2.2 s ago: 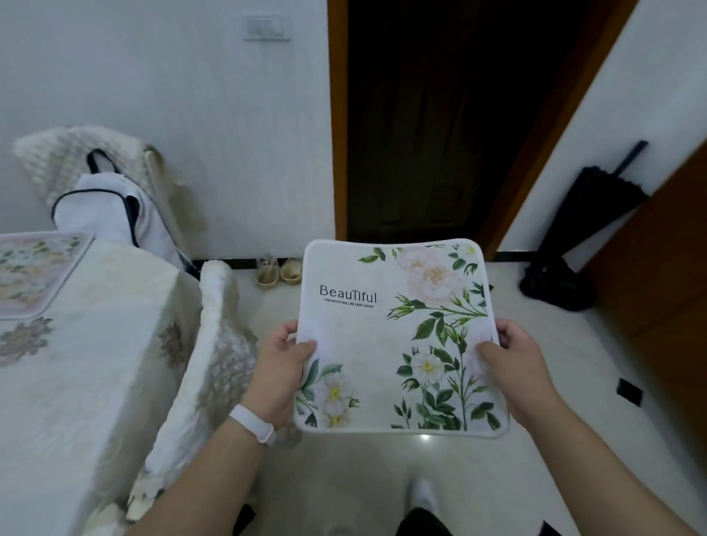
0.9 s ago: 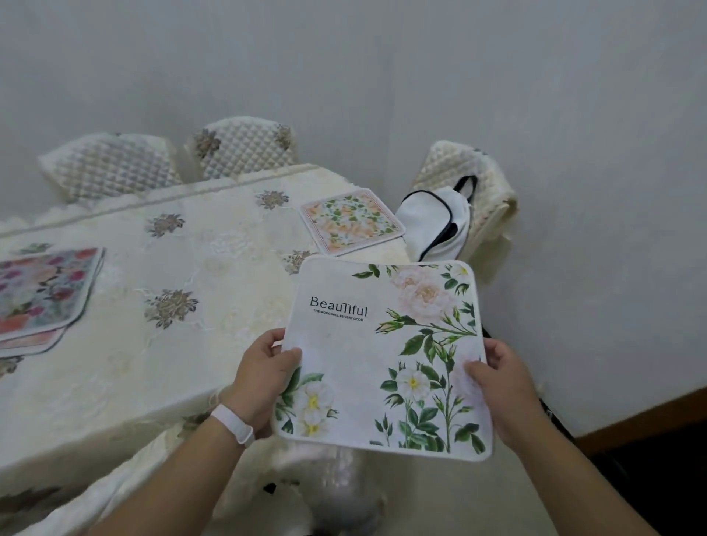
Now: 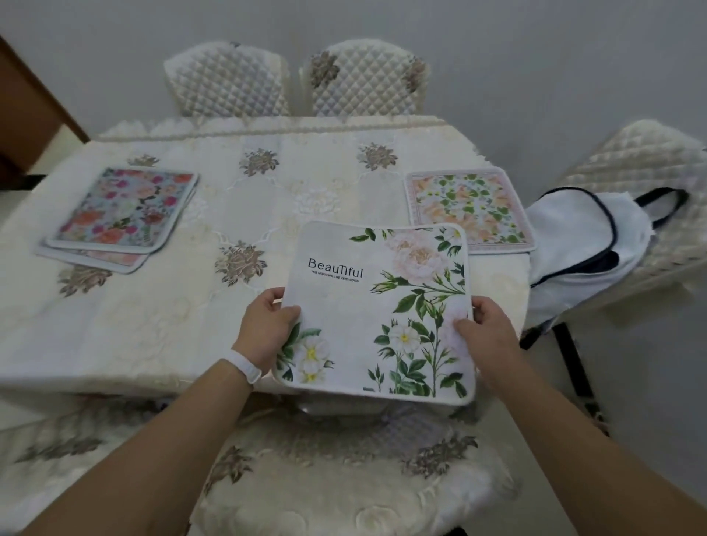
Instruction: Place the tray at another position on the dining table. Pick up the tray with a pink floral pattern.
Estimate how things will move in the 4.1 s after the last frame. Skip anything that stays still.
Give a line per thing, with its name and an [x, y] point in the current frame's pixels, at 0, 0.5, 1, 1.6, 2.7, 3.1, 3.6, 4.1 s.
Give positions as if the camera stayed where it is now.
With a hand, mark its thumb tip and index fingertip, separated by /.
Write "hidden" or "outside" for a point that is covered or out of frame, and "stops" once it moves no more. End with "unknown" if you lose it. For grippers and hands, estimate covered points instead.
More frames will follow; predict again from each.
white floral tray with 'Beautiful' text: [378, 308] [362, 312] [357, 311] [357, 312] [354, 314] [354, 315] [348, 318] [348, 318]
left hand: [296, 310]/[297, 297] [297, 320]/[297, 312] [291, 323]/[288, 313] [308, 387]/[289, 338] [301, 388]/[288, 343] [305, 386]/[289, 349] [275, 358]/[274, 340] [224, 397]/[224, 374]
right hand: [459, 318]/[457, 304] [428, 313]/[425, 302] [420, 320]/[420, 309] [412, 373]/[422, 338] [411, 384]/[417, 341] [410, 384]/[417, 340] [398, 353]/[399, 335] [338, 352]/[335, 324]

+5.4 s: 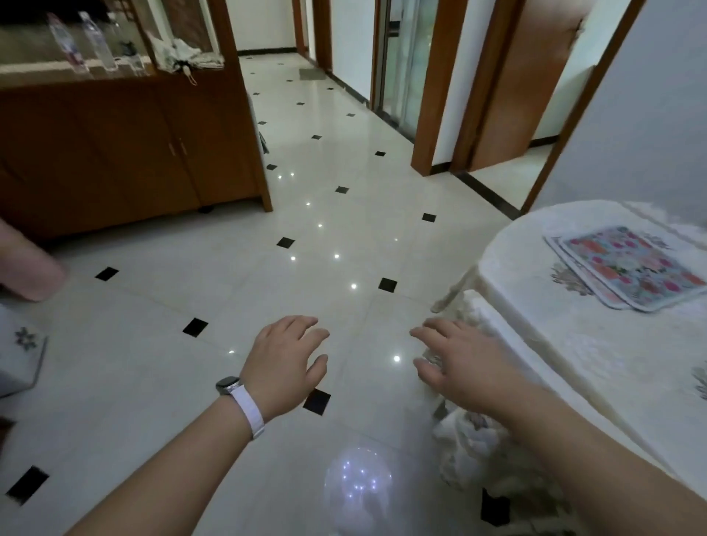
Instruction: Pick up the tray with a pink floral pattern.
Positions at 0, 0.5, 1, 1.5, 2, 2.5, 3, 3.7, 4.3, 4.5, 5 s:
left hand: [319, 358]/[320, 342] [298, 282]/[299, 273] [343, 194]/[341, 194] [376, 164]/[376, 164] [397, 134]/[402, 136] [437, 131]/[442, 133] [514, 120]/[519, 123] [606, 140]/[609, 149] [643, 162]/[647, 177] [644, 174]/[648, 189] [644, 214]/[651, 225]
right hand: [415, 358]/[409, 328] [379, 278]/[380, 274] [401, 194]/[400, 196] [425, 168]/[429, 171] [432, 130]/[440, 136] [467, 135]/[475, 143] [547, 131]/[554, 138] [621, 154]/[633, 165] [626, 170]/[636, 180] [615, 184]/[624, 196] [604, 225]/[610, 240]

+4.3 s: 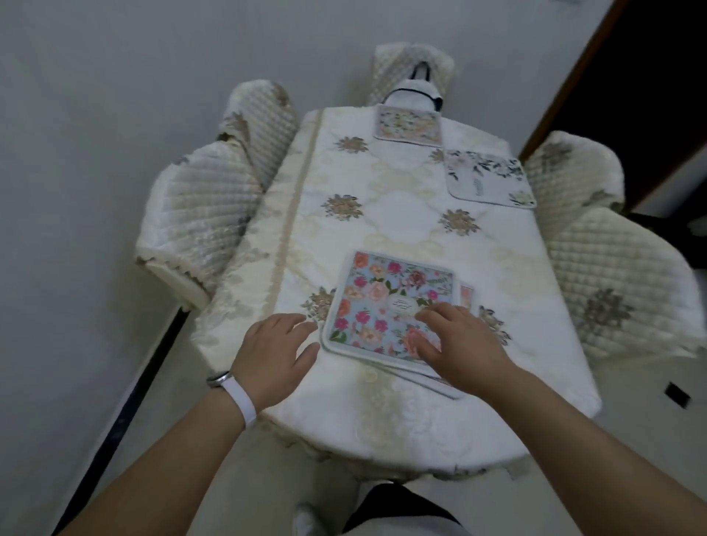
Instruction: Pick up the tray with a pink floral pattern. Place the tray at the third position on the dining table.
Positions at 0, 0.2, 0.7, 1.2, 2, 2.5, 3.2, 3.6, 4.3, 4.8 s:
blue tray with pink and orange flowers: [392, 307] [392, 307] [392, 307] [401, 306] [401, 306] [399, 304] [261, 286] [81, 285] [54, 209] [135, 132]
left hand: [313, 345]/[312, 332] [334, 332]/[332, 321] [349, 316]/[343, 307] [357, 308]/[345, 305] [348, 315]/[346, 305] [341, 316]/[340, 307] [183, 317]/[180, 304] outside outside [56, 137]/[53, 129]
right hand: [416, 336]/[416, 315] [441, 337]/[442, 318] [461, 326]/[461, 314] [451, 328]/[459, 320] [451, 329]/[452, 318] [454, 325]/[452, 309] [318, 299]/[322, 289] [150, 291]/[155, 276] [112, 214]/[116, 199] [178, 143]/[184, 134]

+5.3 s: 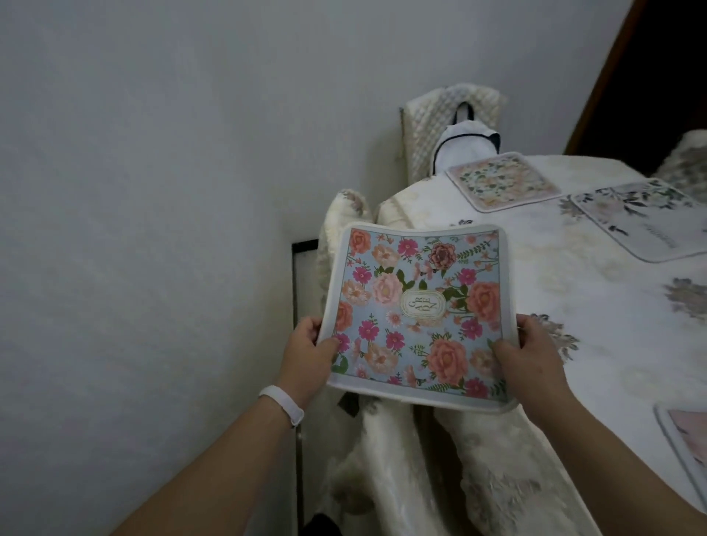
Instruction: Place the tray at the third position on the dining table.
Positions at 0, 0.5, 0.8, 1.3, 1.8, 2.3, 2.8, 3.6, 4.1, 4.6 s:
blue tray with pink and orange flowers: [421, 313] [424, 255] [437, 239] [449, 242] [471, 242] [434, 212] [435, 209] [449, 244] [449, 247] [446, 240]
left hand: [336, 339]/[335, 330] [359, 258]/[362, 252] [373, 237]/[375, 232] [381, 239]/[383, 232] [402, 227]/[405, 222] [391, 201]/[393, 197] [405, 192]/[408, 187] [422, 223]/[432, 219] [409, 240]/[419, 232] [406, 232]/[424, 219]
right hand: [496, 339]/[497, 325] [474, 289]/[480, 278] [483, 275]/[492, 266] [499, 284]/[508, 273] [517, 289]/[527, 279] [457, 245]/[464, 239] [445, 243]/[452, 239] [441, 280]/[448, 277] [423, 279]/[433, 284] [434, 279]/[442, 284]

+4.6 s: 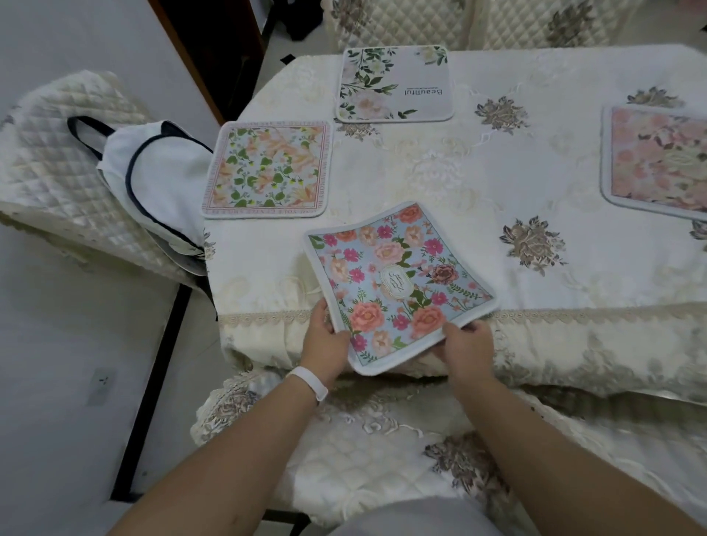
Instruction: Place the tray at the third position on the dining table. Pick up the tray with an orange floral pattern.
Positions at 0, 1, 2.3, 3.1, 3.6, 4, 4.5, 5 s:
left hand: [348, 334]/[340, 297] [325, 302]/[327, 282] [341, 353]/[329, 312] [357, 336]/[347, 293] [427, 302]/[422, 272] [582, 314]/[558, 290] outside outside
right hand: [445, 326]/[453, 319] [472, 333]/[471, 331] [457, 357]/[467, 315] [466, 348]/[472, 315] [610, 313]/[617, 288] outside outside outside

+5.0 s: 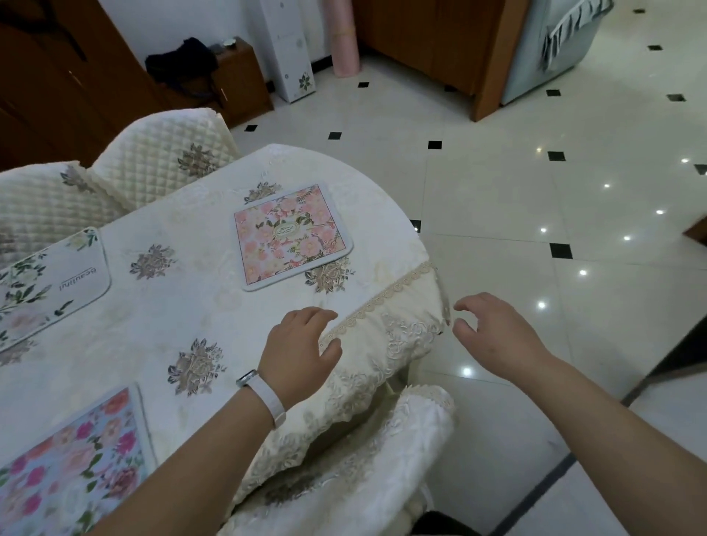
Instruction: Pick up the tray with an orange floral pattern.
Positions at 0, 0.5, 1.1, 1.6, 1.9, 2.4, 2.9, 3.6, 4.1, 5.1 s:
left hand: [335, 338]/[332, 317] [347, 335]/[346, 315] [474, 246]/[463, 235] [515, 179]/[498, 176] [480, 152]/[464, 154] [416, 109]/[403, 112] [377, 113]/[363, 114] [366, 104]/[347, 111] [333, 160]/[318, 174] [330, 236]/[313, 254]
right hand: [459, 316]/[454, 305] [462, 311]/[461, 295] [552, 220]/[544, 214] [573, 166]/[562, 162] [536, 138]/[528, 134] [462, 96]/[455, 98] [401, 91]/[390, 96] [361, 85]/[347, 96] [332, 123]/[317, 129] [298, 180]/[287, 185]

